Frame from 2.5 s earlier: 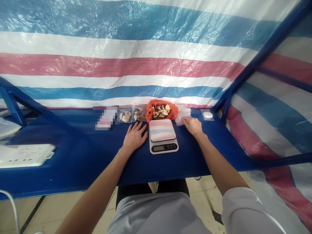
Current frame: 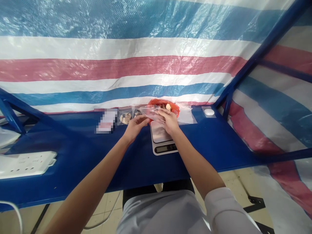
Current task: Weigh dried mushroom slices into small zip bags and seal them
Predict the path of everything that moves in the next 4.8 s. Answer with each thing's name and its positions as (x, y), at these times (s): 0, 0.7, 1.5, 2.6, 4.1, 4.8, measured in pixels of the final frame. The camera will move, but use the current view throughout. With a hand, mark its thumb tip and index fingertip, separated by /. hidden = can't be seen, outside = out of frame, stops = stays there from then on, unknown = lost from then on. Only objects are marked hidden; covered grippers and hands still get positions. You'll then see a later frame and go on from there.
clear zip bag: (153, 116) (150, 120) (147, 125) (149, 126) (156, 120) (156, 120)
left hand: (151, 120)/(150, 118) (144, 115)/(144, 119) (150, 117)/(148, 117) (154, 119)/(150, 125) (160, 123)/(157, 110) (161, 125)/(156, 109)
right hand: (157, 110)/(158, 109) (159, 111)/(161, 108) (157, 118)/(155, 120) (159, 118)/(158, 120) (165, 112)/(162, 111) (156, 114)/(156, 116)

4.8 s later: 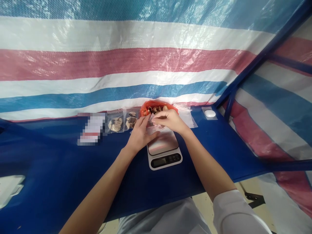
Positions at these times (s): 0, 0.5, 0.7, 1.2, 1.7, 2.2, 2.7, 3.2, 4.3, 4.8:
clear zip bag: (152, 127) (152, 126) (153, 123) (152, 123) (153, 124) (151, 123) (149, 123) stops
left hand: (158, 132)/(152, 114) (163, 128)/(154, 111) (161, 126)/(154, 111) (162, 126)/(153, 110) (164, 130)/(153, 109) (163, 125)/(153, 111) (159, 121)/(153, 112) (157, 121)/(152, 111) stops
right hand: (152, 120)/(152, 123) (151, 119)/(150, 120) (155, 113)/(153, 115) (154, 116)/(157, 121) (156, 115)/(158, 121) (154, 116)/(154, 118) (157, 115)/(156, 116) (163, 114)/(163, 116) (164, 112)/(161, 106) (164, 112)/(161, 108)

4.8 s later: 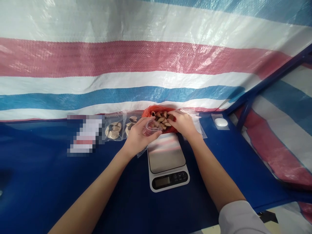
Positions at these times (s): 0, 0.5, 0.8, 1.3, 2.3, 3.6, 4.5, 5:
large pale dried mushroom slice: hidden (166, 113) (166, 114) (162, 124) (158, 131) (154, 131) hidden hidden
left hand: (161, 132)/(157, 118) (162, 132)/(157, 118) (161, 131)/(156, 118) (164, 135)/(161, 121) (164, 138)/(160, 118) (164, 139)/(160, 116) (165, 139)/(160, 117) (162, 136)/(159, 118)
right hand: (169, 119)/(167, 114) (170, 118)/(167, 115) (169, 119)/(167, 113) (167, 131)/(163, 122) (164, 134)/(166, 136) (161, 131)/(163, 134) (162, 130)/(162, 133) (165, 126)/(163, 130)

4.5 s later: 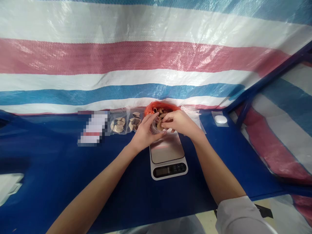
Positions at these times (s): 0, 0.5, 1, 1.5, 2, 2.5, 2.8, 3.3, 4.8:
left hand: (165, 133)/(161, 113) (163, 130)/(160, 113) (164, 130)/(160, 114) (162, 129)/(160, 113) (164, 132)/(161, 113) (161, 126)/(155, 115) (161, 126)/(156, 117) (162, 127)/(157, 115) (161, 128)/(158, 118)
right hand: (163, 125)/(163, 127) (165, 121)/(164, 124) (164, 122)/(159, 124) (163, 121)/(160, 124) (163, 121)/(163, 126) (167, 118)/(165, 119) (168, 118)/(167, 117) (168, 119)/(165, 114) (166, 120)/(162, 117)

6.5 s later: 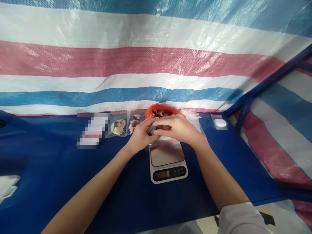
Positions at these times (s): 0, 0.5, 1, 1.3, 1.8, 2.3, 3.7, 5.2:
clear zip bag: (153, 131) (153, 127) (154, 128) (154, 128) (154, 128) (155, 128) (152, 130) (164, 142)
left hand: (159, 133)/(162, 122) (160, 130)/(158, 120) (161, 129)/(158, 119) (161, 130)/(158, 122) (161, 130)/(159, 123) (161, 130)/(159, 124) (161, 133)/(161, 123) (151, 139)/(152, 134)
right hand: (157, 130)/(155, 134) (170, 123)/(166, 123) (163, 124)/(161, 122) (164, 123)/(163, 123) (167, 122)/(163, 120) (167, 122)/(164, 120) unknown

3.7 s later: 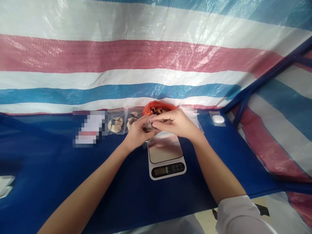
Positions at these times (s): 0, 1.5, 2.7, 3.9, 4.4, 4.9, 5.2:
clear zip bag: (150, 127) (161, 139) (168, 139) stops
left hand: (159, 130)/(159, 120) (149, 136)/(150, 131) (142, 146)/(143, 135) (143, 150)/(140, 135) (143, 150)/(140, 136) (141, 150)/(140, 137) (151, 148)/(152, 135)

